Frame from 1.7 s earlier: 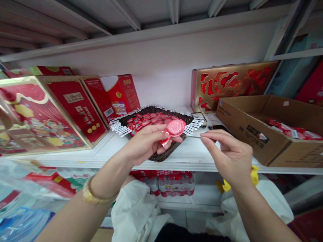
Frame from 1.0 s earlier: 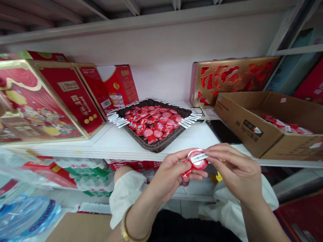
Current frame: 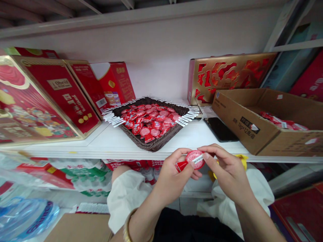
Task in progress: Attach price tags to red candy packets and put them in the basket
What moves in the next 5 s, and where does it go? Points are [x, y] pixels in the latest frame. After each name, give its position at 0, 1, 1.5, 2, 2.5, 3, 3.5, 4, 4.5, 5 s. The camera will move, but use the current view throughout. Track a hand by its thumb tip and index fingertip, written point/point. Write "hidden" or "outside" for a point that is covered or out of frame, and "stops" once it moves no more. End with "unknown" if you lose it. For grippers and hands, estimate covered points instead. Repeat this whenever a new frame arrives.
red candy packet: [194, 160] [196, 162] [256, 131] hidden hidden hidden hidden hidden hidden hidden
white barcode price tag: [198, 159] [200, 161] [263, 133] hidden hidden hidden hidden hidden hidden hidden
red candy packet: hidden hidden hidden hidden [176, 116] [176, 117] [171, 120] [195, 154] [195, 159] [196, 159]
white barcode price tag: hidden hidden hidden hidden hidden [180, 122] [195, 120] [203, 150] [197, 157] [199, 160]
left hand: [201, 161]/[196, 157] [204, 161]/[198, 158] [242, 131]/[238, 124] [235, 116]/[246, 104] [171, 122]/[173, 121] [170, 124]/[172, 126] [163, 116]/[168, 119] [200, 163]/[199, 151] [199, 161]/[200, 153] [198, 162]/[201, 154]
right hand: [203, 155]/[197, 153] [206, 155]/[202, 149] [269, 130]/[273, 121] unknown

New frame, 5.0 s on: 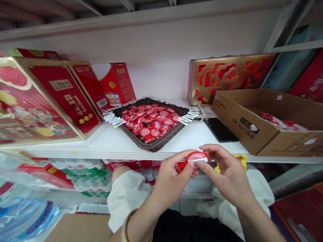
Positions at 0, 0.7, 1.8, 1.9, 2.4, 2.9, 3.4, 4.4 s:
red candy packet: [195, 159] [193, 161] [206, 161] [211, 158] [309, 96] hidden hidden hidden
white barcode price tag: [198, 160] [195, 162] [207, 162] [213, 159] [319, 92] hidden hidden hidden
white barcode price tag: hidden hidden hidden hidden hidden hidden [183, 123] [195, 119]
left hand: [197, 162]/[200, 155] [198, 162]/[198, 155] [207, 162]/[203, 158] [211, 163]/[206, 157] [287, 105]/[283, 92] [193, 108]/[193, 103] [157, 133]/[166, 127] [167, 120]/[162, 122]
right hand: [198, 161]/[200, 151] [202, 159]/[198, 157] [206, 160]/[207, 156] [212, 158]/[213, 155] [319, 93]/[320, 92] [273, 106]/[271, 101] [185, 128]/[185, 124] [201, 124]/[200, 122]

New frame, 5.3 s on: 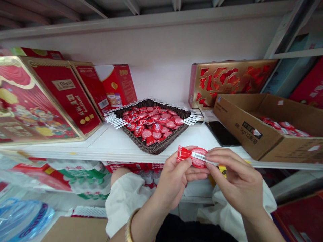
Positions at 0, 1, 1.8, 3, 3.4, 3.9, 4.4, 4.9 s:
red candy packet: [196, 157] [195, 159] [198, 161] [246, 144] hidden hidden hidden hidden
white barcode price tag: [201, 157] [198, 160] [201, 162] [248, 145] hidden hidden hidden hidden
white barcode price tag: hidden hidden hidden hidden hidden hidden [187, 123] [191, 115]
left hand: [196, 158]/[197, 150] [195, 157]/[195, 153] [199, 159]/[198, 154] [239, 142]/[232, 136] [284, 113]/[269, 98] [184, 141]/[188, 133] unknown
right hand: [208, 165]/[205, 162] [208, 161]/[205, 155] [211, 159]/[208, 153] [261, 144]/[262, 139] [319, 112]/outside [221, 127]/[218, 128] [189, 126]/[188, 123] [195, 120]/[194, 118]

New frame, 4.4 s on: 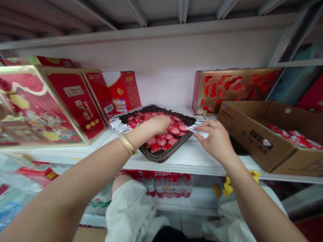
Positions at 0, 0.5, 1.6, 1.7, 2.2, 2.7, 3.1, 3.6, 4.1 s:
red candy packet: hidden [170, 115] [208, 177] [207, 177] [206, 175] [206, 175] [207, 175] [209, 174] [234, 169]
white barcode price tag: [192, 130] [198, 123] [210, 173] [209, 173] [208, 175] [206, 174] [207, 173] [209, 173] [234, 166]
right hand: [194, 133]/[194, 130] [203, 128]/[201, 126] [218, 173]/[214, 170] [216, 174]/[213, 170] [213, 175]/[211, 167] [215, 172]/[209, 167] [215, 171]/[209, 166] [219, 170]/[215, 162] [248, 165]/[249, 156]

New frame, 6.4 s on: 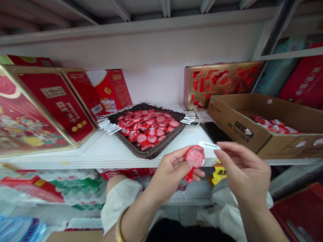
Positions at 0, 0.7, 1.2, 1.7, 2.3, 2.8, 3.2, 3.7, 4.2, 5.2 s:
red candy packet: [194, 159] [191, 160] [191, 160] [193, 161] [193, 162] [196, 162] [256, 123] hidden hidden hidden
white barcode price tag: [209, 146] [194, 162] [192, 163] [193, 164] [195, 165] [197, 165] [254, 126] hidden hidden hidden
white barcode price tag: hidden hidden hidden hidden hidden hidden hidden hidden [186, 122] [207, 136]
left hand: [199, 162]/[201, 149] [193, 159]/[196, 152] [194, 159]/[196, 150] [195, 160]/[195, 150] [193, 160]/[195, 150] [195, 160]/[197, 150] [258, 122]/[259, 113] [237, 115]/[238, 99] [173, 125]/[175, 125] [189, 137]/[183, 139]
right hand: [215, 151]/[217, 146] [201, 165]/[199, 164] [200, 165]/[202, 156] [201, 161]/[199, 154] [202, 162]/[200, 154] [204, 162]/[202, 154] [263, 123]/[268, 115] [255, 111]/[253, 108] [190, 126]/[190, 123] [213, 140]/[212, 137]

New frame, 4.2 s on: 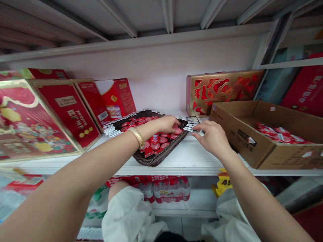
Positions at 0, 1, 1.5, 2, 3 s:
red candy packet: hidden [182, 151] [193, 173] [193, 176] [195, 176]
white barcode price tag: [189, 129] [210, 145] [203, 167] [196, 171] [197, 172]
left hand: [176, 132]/[178, 132] [192, 146]/[186, 147] [195, 174]/[195, 163] [194, 171]/[196, 164] [197, 172]/[197, 168]
right hand: [193, 133]/[193, 131] [216, 149]/[214, 146] [210, 169]/[207, 166] [202, 173]/[197, 172] [201, 168]/[198, 167]

